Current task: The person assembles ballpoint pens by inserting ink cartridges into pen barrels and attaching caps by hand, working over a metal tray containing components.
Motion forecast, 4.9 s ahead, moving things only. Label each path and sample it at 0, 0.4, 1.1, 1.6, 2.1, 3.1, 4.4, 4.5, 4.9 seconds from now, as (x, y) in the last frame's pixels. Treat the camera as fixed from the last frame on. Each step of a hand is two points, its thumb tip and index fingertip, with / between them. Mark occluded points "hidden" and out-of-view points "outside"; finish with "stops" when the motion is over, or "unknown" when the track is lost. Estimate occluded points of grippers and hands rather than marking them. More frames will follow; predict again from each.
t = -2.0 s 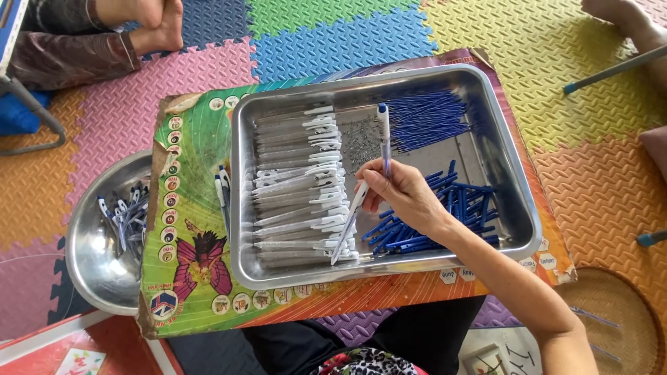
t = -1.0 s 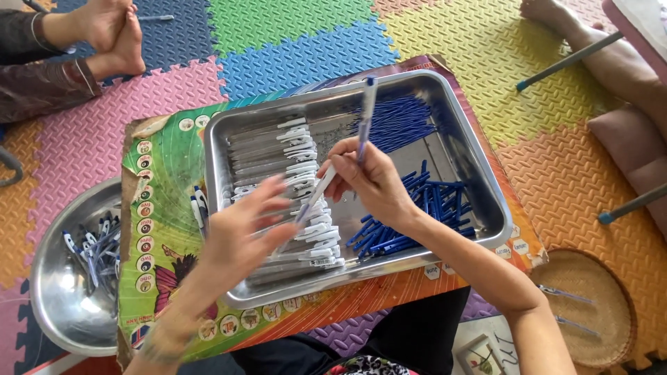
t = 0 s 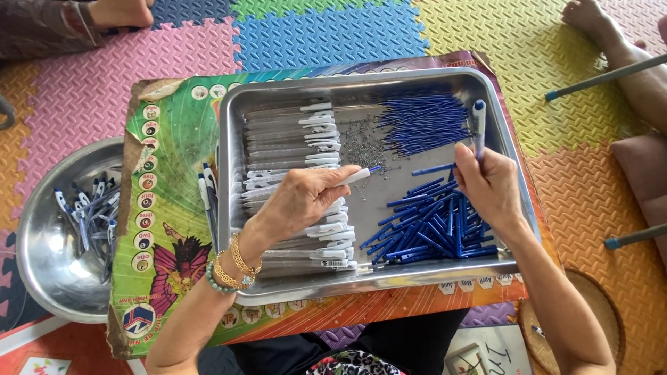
white and clear pen with blue button: (478, 135) (443, 198) (472, 105) (468, 116) (489, 98) (488, 96) (464, 112) (461, 113) (426, 139)
white and clear pen barrel: (325, 187) (327, 192) (318, 183) (296, 152) (315, 144) hidden hidden hidden hidden
white and clear pen barrel: (206, 203) (206, 203) (206, 203) (206, 203) (206, 203) (206, 203) (171, 234) (157, 234) (261, 191)
thin blue ink refill: (373, 170) (374, 175) (401, 144) (425, 136) (440, 126) hidden hidden hidden hidden
left hand: (347, 190)/(364, 168) (346, 191)/(363, 173) (336, 180)/(350, 161) (332, 152)/(337, 153) (332, 152)/(343, 149) (184, 151)/(184, 125) (185, 222)/(176, 204) (173, 219)/(169, 208) (269, 183)/(275, 151)
right hand: (455, 149)/(456, 188) (441, 204)/(450, 207) (449, 127)/(441, 127) (454, 128)/(447, 127) (474, 113)/(463, 115) (473, 109)/(468, 104) (450, 115)/(438, 142) (445, 118)/(433, 141) (375, 160)/(386, 153)

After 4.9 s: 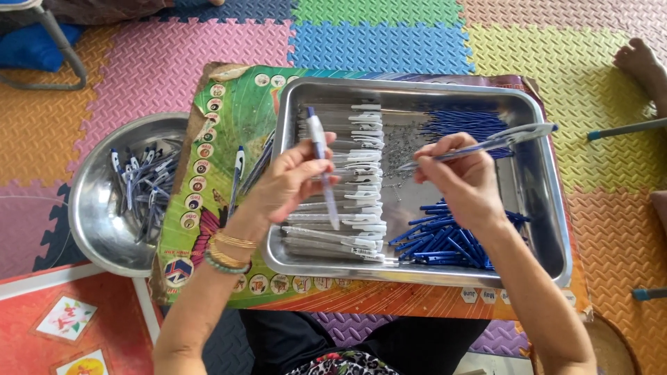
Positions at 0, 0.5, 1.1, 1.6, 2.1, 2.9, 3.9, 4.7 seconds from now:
white and clear pen with blue button: (479, 147) (463, 163) (458, 172) (450, 176) (402, 256) (485, 134) (470, 154) (510, 126)
white and clear pen barrel: (323, 169) (368, 193) (374, 198) (373, 202) (369, 204) (400, 224) (385, 211) (376, 145)
left hand: (324, 166)/(332, 139) (372, 189)/(384, 169) (378, 201)/(384, 169) (378, 207)/(381, 175) (378, 202)/(378, 178) (408, 228)/(430, 185) (398, 210)/(424, 174) (390, 152)/(394, 153)
right hand: (426, 160)/(437, 156) (403, 174)/(416, 167) (394, 179)/(407, 174) (388, 184)/(402, 183) (381, 211)/(383, 214) (460, 148)/(448, 167) (453, 166)/(438, 163) (487, 132)/(477, 134)

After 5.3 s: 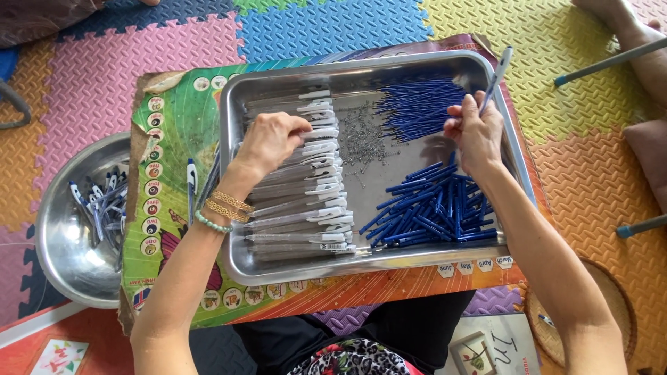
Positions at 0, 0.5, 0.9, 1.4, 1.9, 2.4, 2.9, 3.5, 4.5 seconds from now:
white and clear pen with blue button: (489, 94) (495, 99) (484, 102) (473, 114) (438, 141) (426, 150) (429, 150) (440, 169) (499, 117)
white and clear pen barrel: (192, 194) (192, 194) (185, 206) (163, 162) (338, 177) (344, 182) (345, 182) (345, 184) (335, 214)
left hand: (300, 140)/(311, 132) (216, 158)/(214, 139) (193, 193)/(185, 171) (181, 161)/(171, 132) (353, 172)/(354, 138) (359, 179)/(359, 148) (361, 182)/(360, 151) (362, 183)/(365, 156) (349, 214)/(368, 176)
right hand: (470, 96)/(474, 90) (485, 87)/(467, 96) (479, 90)/(460, 102) (463, 96)/(437, 119) (373, 152)/(383, 146) (361, 160)/(371, 156) (362, 159)/(371, 158) (380, 155)/(377, 164) (470, 133)/(466, 161)

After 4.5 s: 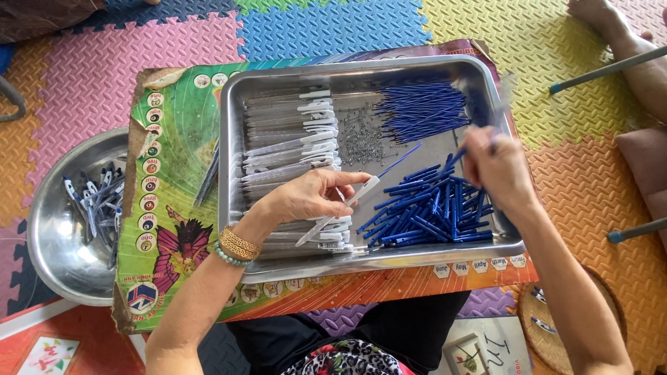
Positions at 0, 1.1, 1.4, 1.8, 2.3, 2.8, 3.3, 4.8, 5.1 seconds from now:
white and clear pen with blue button: (498, 120) (453, 119) (473, 104) (506, 86) (507, 103) (504, 124) (480, 133) (444, 171) (443, 187)
white and clear pen barrel: (338, 211) (315, 136) (359, 143) (344, 136) (291, 136) hidden hidden hidden hidden
white and clear pen barrel: hidden hidden hidden hidden hidden (212, 165) (210, 171) (357, 185) (360, 194)
thin blue ink refill: (396, 164) (413, 126) (425, 120) (451, 107) hidden hidden hidden hidden hidden
left hand: (350, 213)/(369, 175) (332, 144)/(344, 141) (376, 148)/(385, 131) (362, 142)/(366, 126) (300, 145)/(315, 132) (215, 172)/(205, 150) (207, 185)/(205, 181) (368, 196)/(367, 161) (370, 201)/(370, 168)
right hand: (470, 135)/(466, 162) (436, 116)/(425, 118) (443, 110)/(428, 114) (483, 93)/(481, 88) (483, 107)/(475, 97) (480, 127)/(458, 126) (460, 133)/(435, 153) (369, 174)/(378, 168) (375, 181)/(380, 175)

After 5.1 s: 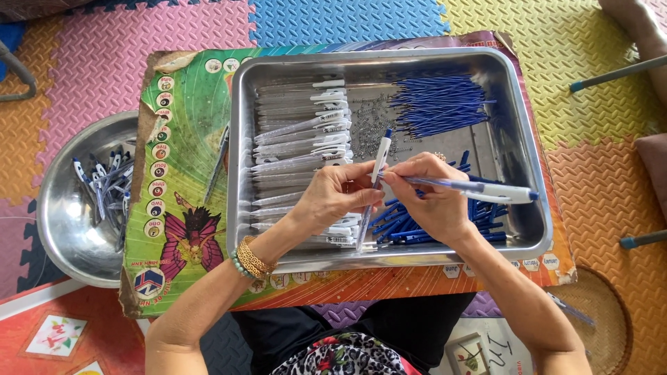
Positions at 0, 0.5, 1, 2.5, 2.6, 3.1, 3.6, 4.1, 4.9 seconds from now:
white and clear pen with blue button: (461, 186) (460, 186) (467, 148) (521, 99) (503, 101) (500, 99) (520, 89) (520, 84) (526, 103)
white and clear pen barrel: (373, 190) (373, 192) (372, 193) (333, 150) (334, 142) (346, 126) (342, 130) (335, 116) hidden
thin blue ink refill: hidden hidden hidden (473, 112) (459, 119) (457, 117) (472, 109) (466, 99) hidden
left hand: (383, 197)/(384, 163) (384, 200)/(386, 166) (380, 200)/(388, 169) (342, 151)/(360, 143) (350, 140)/(360, 139) (359, 129)/(362, 132) (347, 129)/(348, 134) (333, 119)/(343, 116) (225, 155)/(217, 126)
right hand: (389, 177)/(395, 171) (388, 180)/(396, 179) (428, 149)/(418, 149) (482, 109)/(470, 111) (473, 114)/(463, 116) (472, 113)/(461, 115) (489, 102)/(473, 106) (494, 87)/(478, 92) (518, 106)/(479, 131)

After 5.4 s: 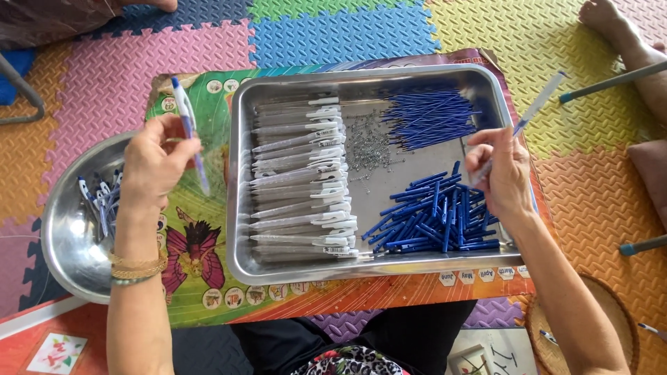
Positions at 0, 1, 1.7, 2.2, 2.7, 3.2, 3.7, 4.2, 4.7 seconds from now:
white and clear pen with blue button: (520, 125) (456, 168) (416, 232) (444, 133) (494, 155) (426, 139) (467, 128) (460, 127) (442, 135)
white and clear pen barrel: (191, 135) (369, 185) (368, 185) (371, 203) (351, 200) (361, 162) (315, 133) (297, 122) (294, 122)
thin blue ink refill: hidden hidden hidden hidden hidden (407, 168) (415, 146) (424, 145) (407, 152)
blue plastic pen plunger: hidden hidden hidden (406, 154) (462, 175) hidden hidden hidden hidden
left hand: (206, 144)/(194, 128) (371, 188)/(382, 159) (372, 188)/(381, 163) (375, 201)/(390, 179) (361, 202)/(377, 176) (374, 158)/(381, 161) (327, 140)/(336, 144) (304, 129)/(312, 120) (371, 166)/(378, 160)
right hand: (512, 126)/(474, 141) (385, 172)/(390, 163) (378, 186)/(376, 189) (410, 147)/(399, 151) (475, 148)/(470, 158) (404, 146)/(389, 150) (442, 147)/(435, 144) (448, 142)/(441, 141) (427, 148)/(422, 149)

